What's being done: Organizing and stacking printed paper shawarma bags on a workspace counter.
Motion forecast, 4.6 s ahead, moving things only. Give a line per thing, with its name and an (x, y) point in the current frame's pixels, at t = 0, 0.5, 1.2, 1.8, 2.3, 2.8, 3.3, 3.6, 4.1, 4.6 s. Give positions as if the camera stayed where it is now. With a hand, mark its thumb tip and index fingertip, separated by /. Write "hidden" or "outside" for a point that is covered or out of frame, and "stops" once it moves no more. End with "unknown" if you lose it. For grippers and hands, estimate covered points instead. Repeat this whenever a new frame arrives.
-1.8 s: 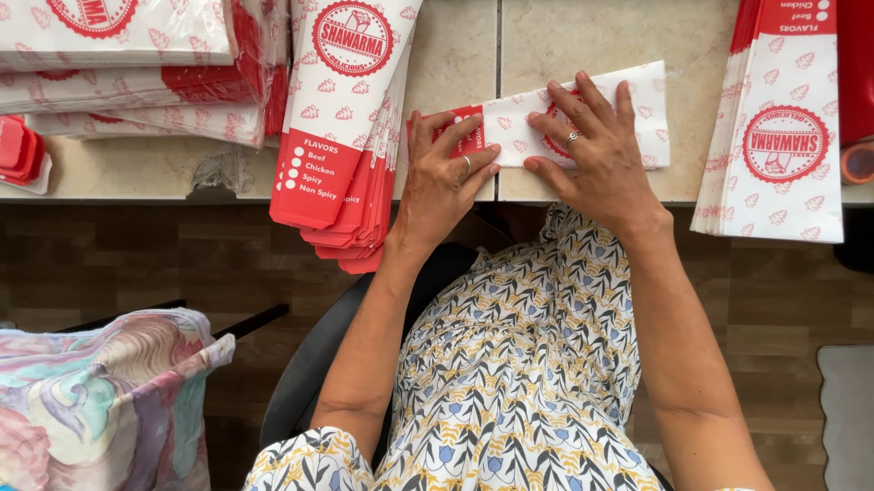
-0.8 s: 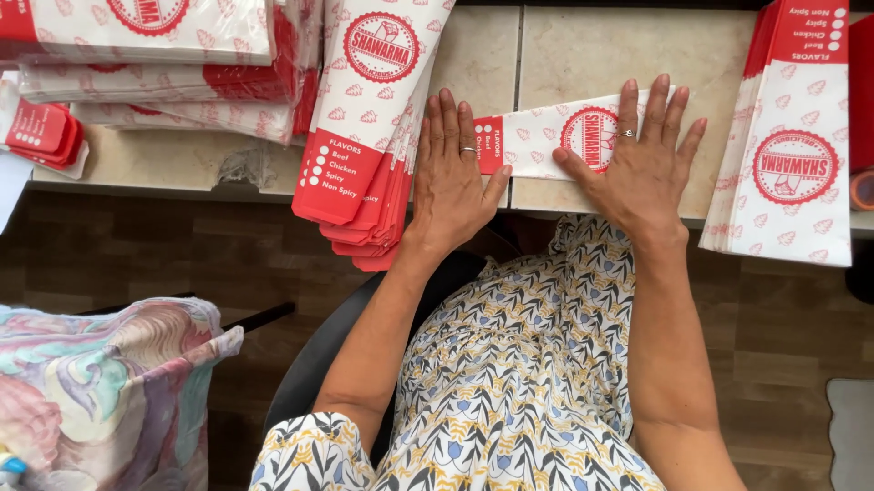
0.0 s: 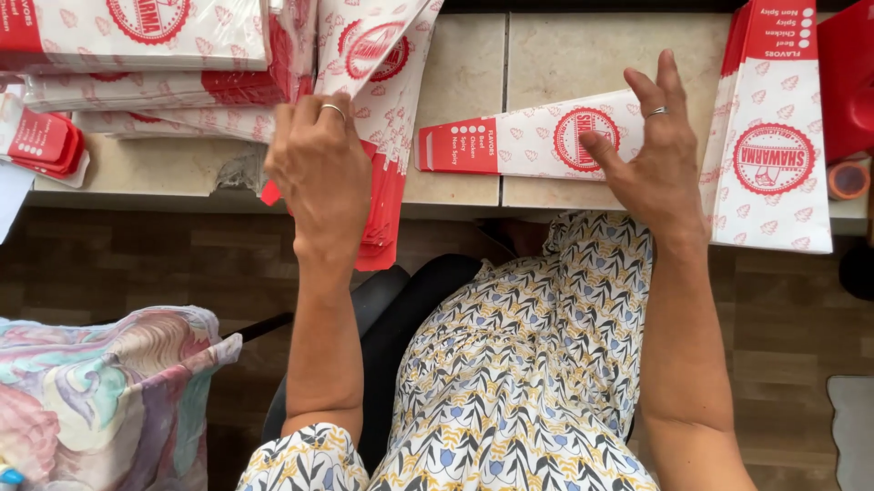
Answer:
red and white paper shawarma bag: hidden hidden hidden (713, 118) (711, 51) (615, 131) (607, 140) (615, 134) (658, 172) (559, 132)
bunch of red and white shawarma bags: (362, 75) (556, 135) (576, 164) (516, 158) (344, 110) (343, 120) stops
left hand: (343, 105)/(343, 116) (524, 221)/(488, 95) (520, 226)/(516, 128) (463, 217)/(451, 115) (381, 158)/(294, 140) (542, 172)/(536, 148) (523, 136)/(509, 136) (528, 151)/(511, 145) (486, 92)/(491, 80) (499, 175)/(508, 154)
right hand: (582, 133)/(630, 70) (677, 105)/(706, 102) (713, 125)/(738, 118) (768, 103)/(800, 92) outside/(873, 83) (755, 125)/(776, 124) (711, 146)/(766, 109) (704, 120)/(818, 48) unknown

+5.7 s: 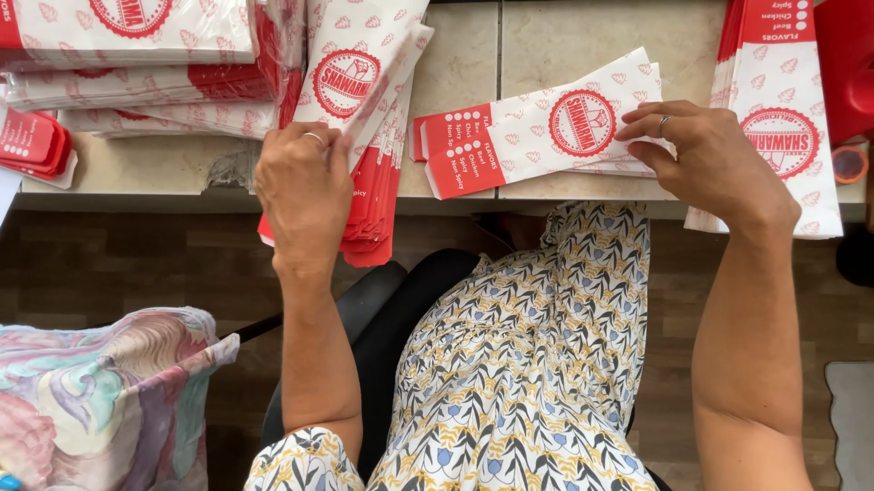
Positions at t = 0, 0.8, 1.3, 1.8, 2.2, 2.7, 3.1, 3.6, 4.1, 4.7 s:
red and white paper shawarma bag: (549, 132) (492, 121) (492, 121) hidden hidden hidden hidden hidden hidden hidden
bunch of red and white shawarma bags: (335, 109) (584, 170) (656, 142) (705, 122) (628, 195) (624, 198) (629, 225) (696, 272) (618, 211) (612, 187)
red and white paper shawarma bag: hidden hidden (558, 108) (541, 151) (566, 116) (566, 116) hidden hidden hidden hidden
red and white paper shawarma bag: hidden hidden hidden hidden hidden hidden (589, 120) (554, 111) (561, 112) (561, 112)
left hand: (338, 139)/(332, 143) (507, 157)/(482, 156) (518, 66)/(516, 62) (515, 140)/(514, 124) (534, 144)/(521, 120) (552, 182)/(534, 176) (517, 103)/(501, 105) (543, 152)/(525, 137) (561, 188)/(550, 189) (550, 179)/(535, 174)
right hand: (635, 147)/(620, 137) (696, 141)/(781, 85) unknown

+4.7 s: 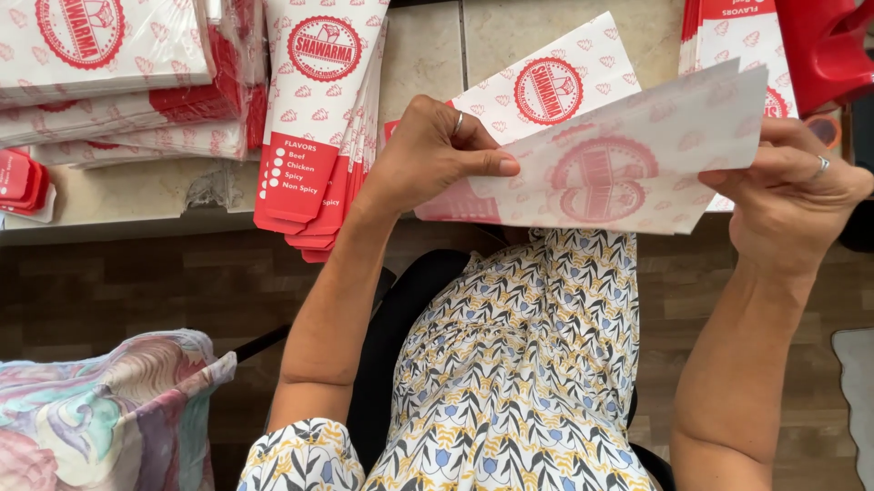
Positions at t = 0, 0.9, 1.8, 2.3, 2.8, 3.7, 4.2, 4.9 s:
small stack of red and white shawarma bags: (587, 155) (587, 155) (587, 155) (587, 155) (587, 155) (587, 155) (540, 159) (529, 131)
bunch of red and white shawarma bags: (580, 175) hidden (591, 194) (633, 258) (649, 224) (530, 100) (520, 107) (521, 115)
red and white paper shawarma bag: hidden hidden hidden (547, 110) (519, 108) (564, 52) hidden hidden
left hand: (520, 172)/(505, 168) (504, 138)/(491, 130) (539, 202)/(525, 194) (482, 86)/(472, 91) (504, 140)/(498, 132) (453, 107)/(443, 81) (482, 200)/(481, 77) (518, 149)/(498, 80)

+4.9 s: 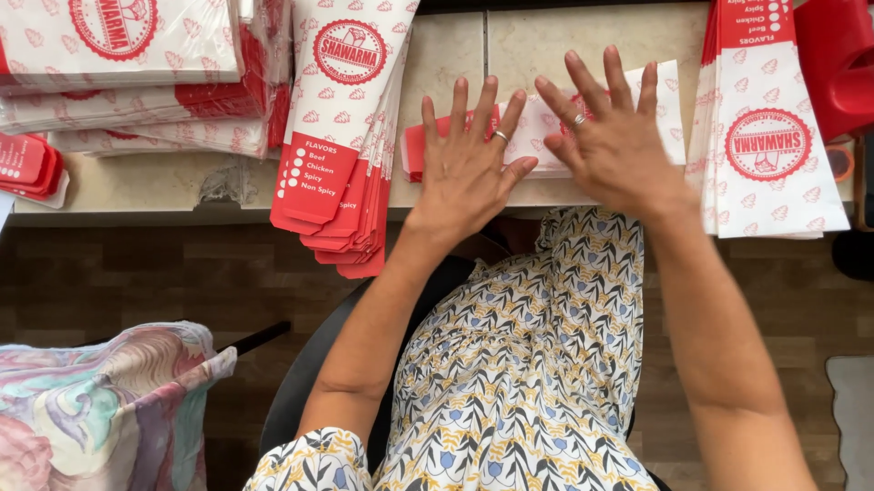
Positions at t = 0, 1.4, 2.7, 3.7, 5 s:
bunch of red and white shawarma bags: (546, 130) hidden (564, 145) (564, 145) hidden
bunch of red and white shawarma bags: (339, 93) (538, 147) (571, 186) (330, 171) (457, 185)
red and white paper shawarma bag: hidden hidden hidden (612, 93) (637, 136)
left hand: (535, 161)/(519, 92) (488, 146)/(473, 111) (536, 252)/(536, 147) (308, 253)/(251, 164) (414, 255)/(395, 155)
right hand: (544, 138)/(541, 75) (651, 113)/(680, 79) (711, 135)/(734, 122) (714, 93)/(741, 85) (687, 86)/(718, 77)

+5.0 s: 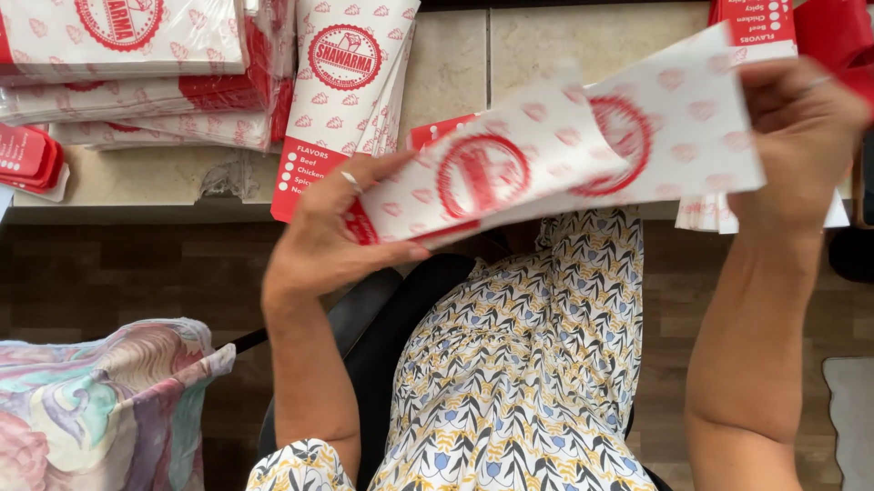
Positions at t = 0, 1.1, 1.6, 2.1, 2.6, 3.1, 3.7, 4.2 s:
bunch of red and white shawarma bags: (464, 184) (337, 137) (337, 137) (337, 137) (337, 137) (337, 137) (337, 137) (332, 128)
red and white paper shawarma bag: (642, 136) (631, 145) (616, 149) (603, 173) (581, 100) (566, 136) hidden hidden
red and white paper shawarma bag: hidden hidden hidden hidden hidden (690, 66) (551, 134) (552, 133)
left hand: (421, 253)/(403, 153) (551, 158)/(544, 147) (547, 155)/(531, 152) (562, 158)/(537, 170) (496, 74)/(500, 65) (494, 142)/(519, 132) (411, 166)/(380, 164) (294, 138)/(293, 142)
right hand: (692, 88)/(723, 79) (761, 111)/(793, 108) (723, 142)/(848, 51) (658, 126)/(663, 151) unknown

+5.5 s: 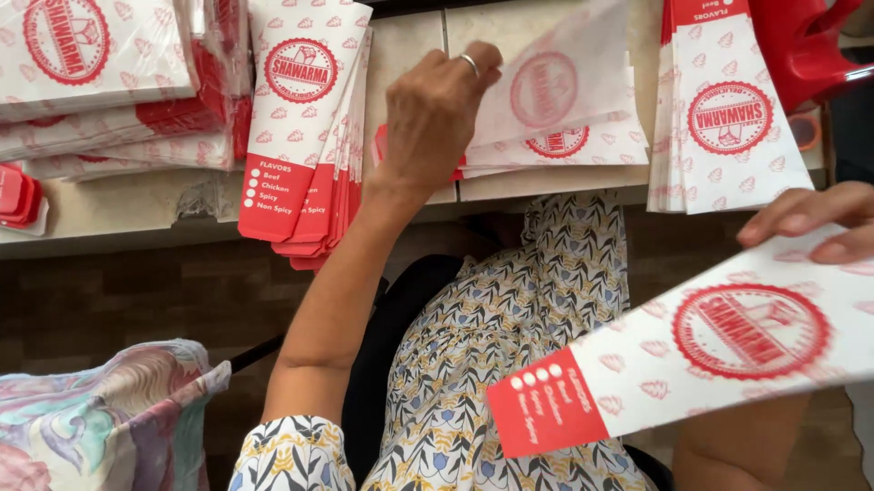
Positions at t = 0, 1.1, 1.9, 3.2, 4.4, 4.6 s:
bunch of red and white shawarma bags: (696, 348) (580, 221) (597, 260) (661, 324) (533, 110) (515, 117)
red and white paper shawarma bag: (526, 95) (517, 116) hidden hidden hidden hidden
red and white paper shawarma bag: hidden hidden hidden (532, 110) (547, 151) hidden
left hand: (493, 67)/(485, 73) (530, 221)/(512, 213) (510, 145)/(494, 140) (487, 69)/(481, 69) (503, 130)/(479, 123) (513, 169)/(483, 127)
right hand: (826, 304)/(810, 241) (660, 224)/(719, 193) (693, 214)/(710, 198) (796, 302)/(803, 255) (660, 81)/(727, 31) (582, 142)/(592, 56)

